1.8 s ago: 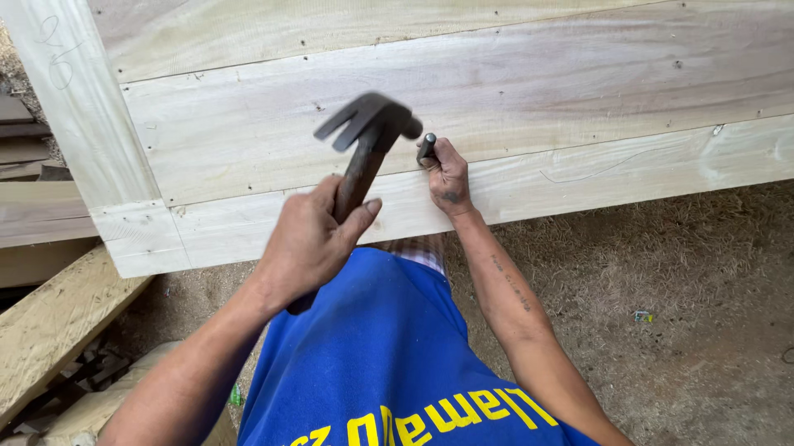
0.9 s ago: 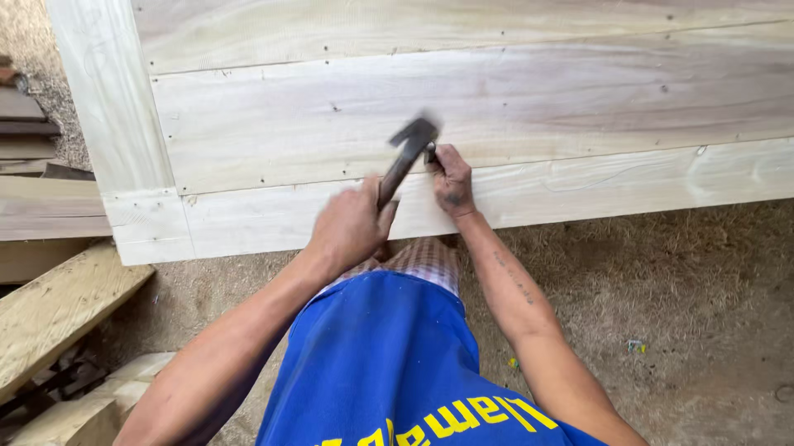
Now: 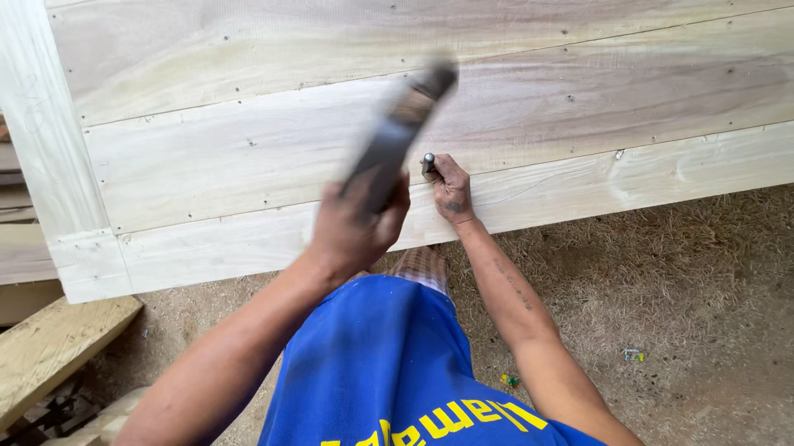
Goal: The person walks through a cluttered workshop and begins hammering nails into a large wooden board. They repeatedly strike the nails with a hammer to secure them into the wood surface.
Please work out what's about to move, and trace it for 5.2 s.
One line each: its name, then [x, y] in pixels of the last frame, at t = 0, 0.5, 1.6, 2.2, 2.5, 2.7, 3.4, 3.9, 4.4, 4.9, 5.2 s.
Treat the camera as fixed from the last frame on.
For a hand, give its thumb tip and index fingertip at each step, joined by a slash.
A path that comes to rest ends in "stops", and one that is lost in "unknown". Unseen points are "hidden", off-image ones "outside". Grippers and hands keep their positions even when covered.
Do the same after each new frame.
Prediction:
claw hammer with wooden handle: [387, 155] [399, 206] [376, 118] [349, 150] [330, 61] outside outside outside outside [345, 40] outside
dark metal nail punch: [428, 165] [429, 171] [414, 116] [425, 103] [413, 49] [415, 46] [410, 63] [411, 36] [405, 45] [418, 11] outside
left hand: [398, 196]/[385, 198] [404, 214]/[389, 212] [393, 122]/[381, 139] [369, 161]/[354, 181] [357, 65]/[331, 37] outside [371, 25]/[354, 20] outside outside/[344, 12] [355, 59]/[346, 74] outside
right hand: [428, 168]/[423, 160] [432, 166]/[423, 161] [419, 117]/[412, 107] [418, 109]/[418, 102] [413, 56]/[407, 48] [414, 55]/[406, 48] [413, 65]/[404, 63] [408, 45]/[403, 36] [409, 48]/[399, 39] [417, 14]/[409, 7] outside

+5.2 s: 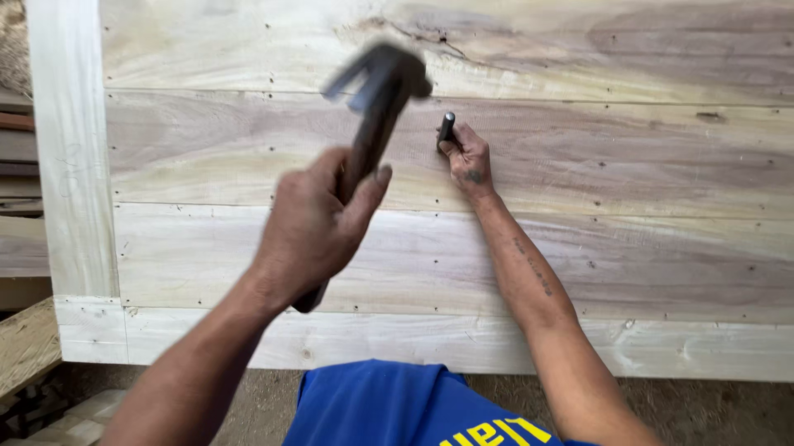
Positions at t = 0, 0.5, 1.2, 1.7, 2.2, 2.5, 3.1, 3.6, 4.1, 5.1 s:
claw hammer with wooden handle: [363, 155] [394, 120] [365, 112] [404, 89] [394, 114] [358, 31] outside [356, 55] outside outside
dark metal nail punch: [447, 128] [439, 129] [447, 78] [440, 83] [461, 75] [445, 53] [441, 62] [473, 21] [446, 1] outside
left hand: [385, 175]/[370, 190] [408, 140]/[394, 153] [383, 129]/[374, 144] [418, 96]/[405, 106] [402, 124]/[389, 139] [378, 52]/[366, 71] [393, 12]/[385, 23] [369, 76]/[361, 78] outside outside
right hand: [442, 139]/[438, 131] [440, 139]/[436, 127] [442, 89]/[438, 82] [438, 90]/[434, 82] [451, 78]/[447, 72] [436, 59]/[432, 52] [440, 75]/[436, 56] [460, 33]/[454, 26] [439, 15]/[434, 4] outside

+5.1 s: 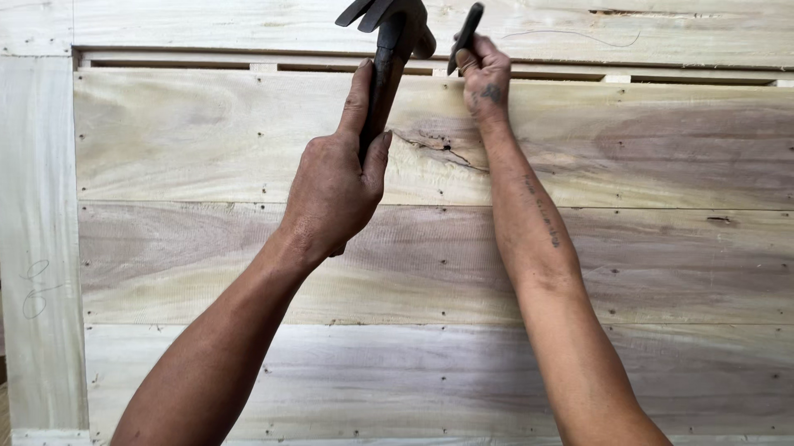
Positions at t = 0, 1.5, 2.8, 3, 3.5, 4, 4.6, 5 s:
claw hammer with wooden handle: [378, 105] [475, 164] [719, 50] [665, 149] outside outside outside [713, 217]
dark metal nail punch: [465, 37] [682, 76] [640, 57] [650, 82] [640, 109] [635, 111] [632, 169] [627, 169]
left hand: [383, 145]/[353, 68] [499, 183]/[480, 173] [698, 87]/[686, 75] [669, 177]/[652, 180] outside outside outside [731, 233]/[709, 237]
right hand: [459, 53]/[454, 46] [659, 73]/[662, 66] [629, 69]/[626, 61] [634, 97]/[632, 88] [630, 120]/[629, 112] [626, 121]/[624, 114] [627, 173]/[623, 169] [628, 183]/[624, 178]

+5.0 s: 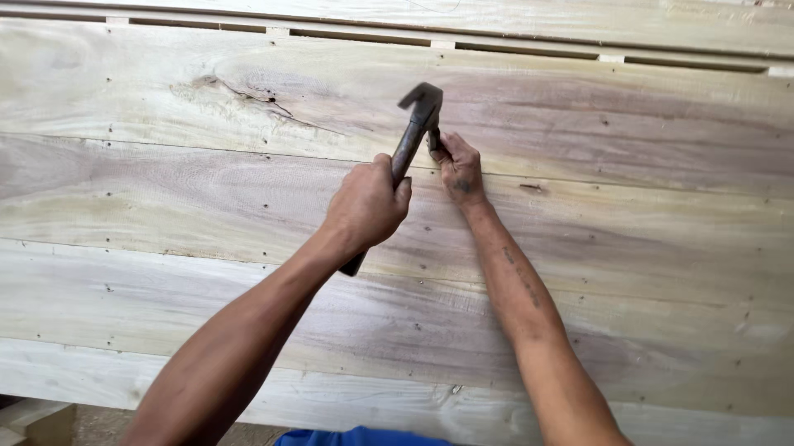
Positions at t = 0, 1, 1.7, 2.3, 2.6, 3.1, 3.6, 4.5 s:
claw hammer with wooden handle: [399, 165] [292, 118] [337, 236] [355, 215] [376, 308] [326, 330] [377, 321] [328, 385]
dark metal nail punch: [434, 139] [437, 158] [436, 213] [433, 220] [440, 228] [428, 254] [426, 249] [428, 275]
left hand: [413, 180]/[404, 184] [381, 145]/[365, 139] [362, 272]/[347, 271] [391, 272]/[378, 258] [383, 318]/[371, 322] [343, 353]/[334, 368] [390, 339]/[374, 341] [350, 427]/[340, 400]
right hand: [438, 153]/[431, 147] [433, 167]/[428, 161] [434, 220]/[428, 215] [431, 224]/[425, 217] [433, 226]/[426, 220] [430, 259]/[424, 255] [427, 264]/[422, 261] [430, 277]/[422, 270]

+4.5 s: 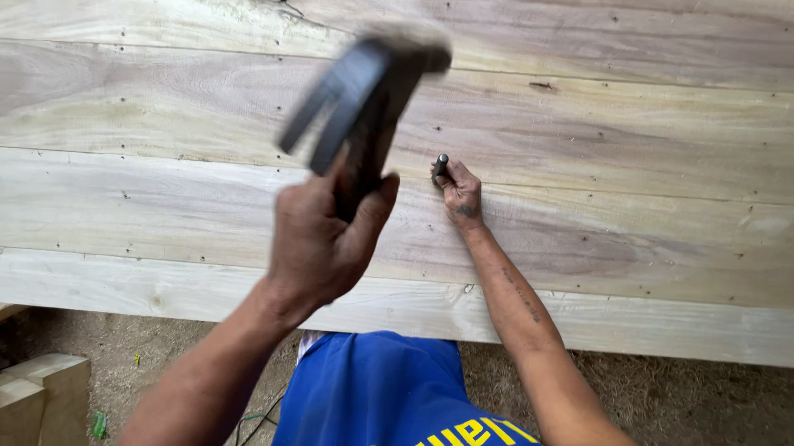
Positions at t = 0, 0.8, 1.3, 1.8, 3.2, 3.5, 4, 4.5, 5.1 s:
claw hammer with wooden handle: [363, 149] [402, 222] [355, 242] [382, 246] [379, 328] [397, 303] [276, 333] [175, 308] [289, 319]
dark metal nail punch: [439, 167] [446, 178] [436, 213] [431, 220] [425, 274] [428, 267] [364, 260] [360, 258] [371, 262]
left hand: [384, 185]/[373, 173] [408, 234]/[396, 235] [380, 254]/[357, 266] [399, 255]/[382, 258] [388, 341]/[369, 339] [382, 334]/[369, 331] [291, 341]/[279, 344] [239, 351]/[235, 347] [294, 334]/[286, 341]
right hand: [441, 170]/[434, 162] [442, 184]/[440, 181] [438, 221]/[432, 212] [435, 223]/[430, 217] [429, 271]/[422, 264] [430, 266]/[425, 265] [366, 267]/[361, 262] [360, 263]/[354, 259] [367, 265]/[365, 258]

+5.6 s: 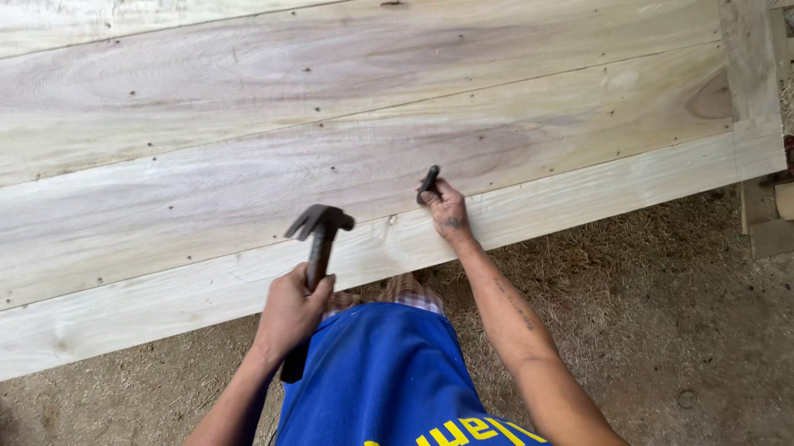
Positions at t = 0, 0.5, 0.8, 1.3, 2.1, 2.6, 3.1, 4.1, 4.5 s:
claw hammer with wooden handle: [316, 269] [393, 223] [414, 210] [381, 229] [519, 115] [476, 76] [436, 114] [645, 97] [630, 97]
dark metal nail punch: [429, 181] [427, 184] [421, 189] [423, 188] [496, 165] [492, 164] [491, 168] [558, 150] [558, 157]
left hand: [330, 277]/[322, 290] [410, 237]/[397, 244] [415, 215]/[406, 222] [394, 235]/[378, 242] [533, 163]/[516, 166] [507, 135]/[505, 141] [502, 158]/[492, 161] [669, 131]/[662, 140] [690, 108]/[674, 131]
right hand: [421, 193]/[418, 182] [428, 187]/[422, 178] [425, 190]/[421, 178] [425, 196]/[421, 188] [498, 172]/[492, 164] [496, 174]/[491, 162] [492, 173]/[489, 161] [558, 156]/[554, 149] [557, 161]/[554, 151]

